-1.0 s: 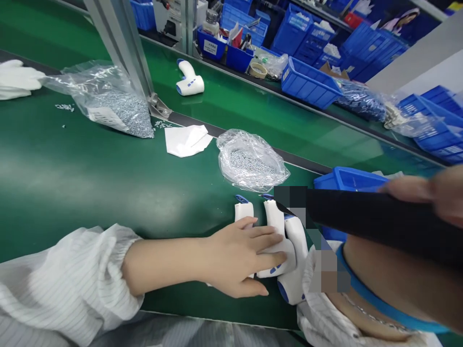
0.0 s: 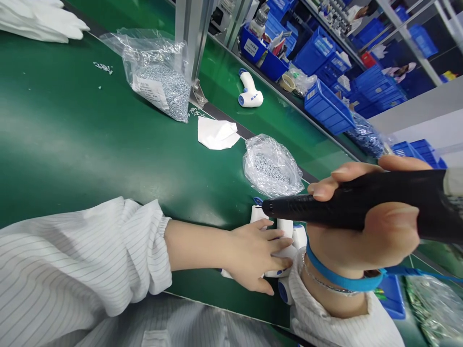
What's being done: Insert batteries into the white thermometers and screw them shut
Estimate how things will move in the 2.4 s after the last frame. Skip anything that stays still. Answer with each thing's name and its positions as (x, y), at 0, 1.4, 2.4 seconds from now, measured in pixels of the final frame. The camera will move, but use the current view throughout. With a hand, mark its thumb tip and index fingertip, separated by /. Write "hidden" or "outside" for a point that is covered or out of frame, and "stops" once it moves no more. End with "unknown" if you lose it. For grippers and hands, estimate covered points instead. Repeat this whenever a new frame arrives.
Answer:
black electric screwdriver: (365, 204) (436, 268) hidden
white thermometer with blue buttons: (250, 92) (250, 92) (321, 126)
white thermometer with blue buttons: (257, 220) (259, 220) (296, 267)
left hand: (275, 294)/(291, 264) (277, 294)/(291, 262) (308, 148)/(308, 136)
right hand: (387, 202)/(390, 163) (359, 250)/(380, 223) unknown

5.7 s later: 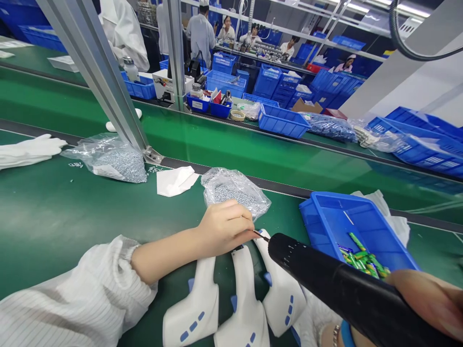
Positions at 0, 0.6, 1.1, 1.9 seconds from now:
black electric screwdriver: hidden hidden (280, 263) (164, 237)
white thermometer with blue buttons: (197, 304) (197, 304) (199, 253) (197, 256)
left hand: (259, 231)/(253, 230) (261, 236)/(256, 230) outside/(258, 298) outside/(258, 296)

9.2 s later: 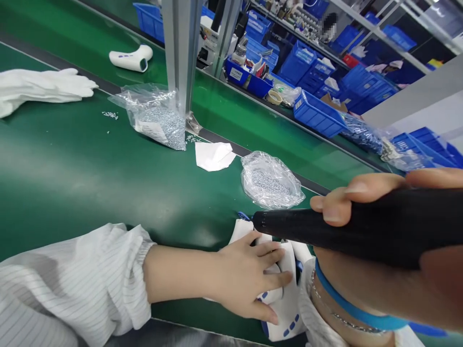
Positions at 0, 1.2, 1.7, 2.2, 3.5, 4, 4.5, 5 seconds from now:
black electric screwdriver: (362, 227) hidden (396, 222) (354, 266) (345, 252) stops
white thermometer with blue buttons: (240, 236) (242, 238) (238, 238) (237, 236) hidden hidden (281, 277) (247, 258)
pair of green batteries: hidden hidden hidden hidden hidden (391, 245) (335, 210) (266, 204)

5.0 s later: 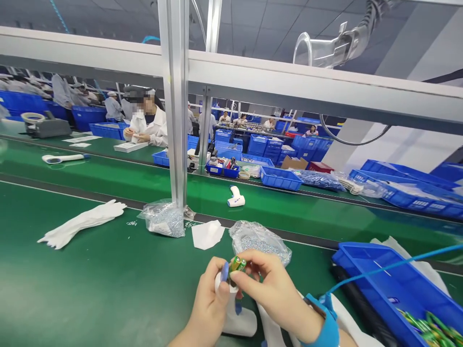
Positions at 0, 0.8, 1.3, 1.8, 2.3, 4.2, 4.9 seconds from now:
white thermometer with blue buttons: (233, 313) (235, 309) (235, 311) (236, 312) (236, 320) (304, 223) (303, 247)
white thermometer with blue buttons: (271, 330) (271, 330) (271, 330) (271, 330) (271, 330) (271, 330) (268, 307)
pair of green batteries: (237, 264) (235, 273) (233, 274) (232, 282) hidden hidden hidden
left hand: (226, 280)/(235, 280) (223, 274)/(228, 271) (221, 272)/(226, 268) (222, 274)/(228, 272) (219, 270)/(228, 279) (247, 296)/(263, 279) (250, 274)/(254, 267)
right hand: (231, 274)/(230, 273) (230, 280)/(228, 275) (249, 266)/(233, 258) (243, 258)/(232, 251) (235, 282)/(218, 273) (310, 235)/(302, 226) (386, 285)/(391, 284)

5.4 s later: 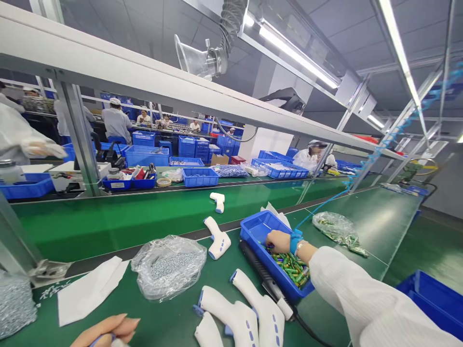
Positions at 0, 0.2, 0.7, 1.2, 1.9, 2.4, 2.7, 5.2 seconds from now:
white thermometer with blue buttons: outside outside outside outside outside outside outside (232, 201)
green and blue battery pair: hidden (268, 239) (170, 293) (118, 338) outside hidden hidden hidden
right hand: (264, 247)/(267, 244) (260, 243)/(265, 242) (156, 310)/(159, 305) outside/(90, 341) (124, 309)/(114, 302) outside outside unknown

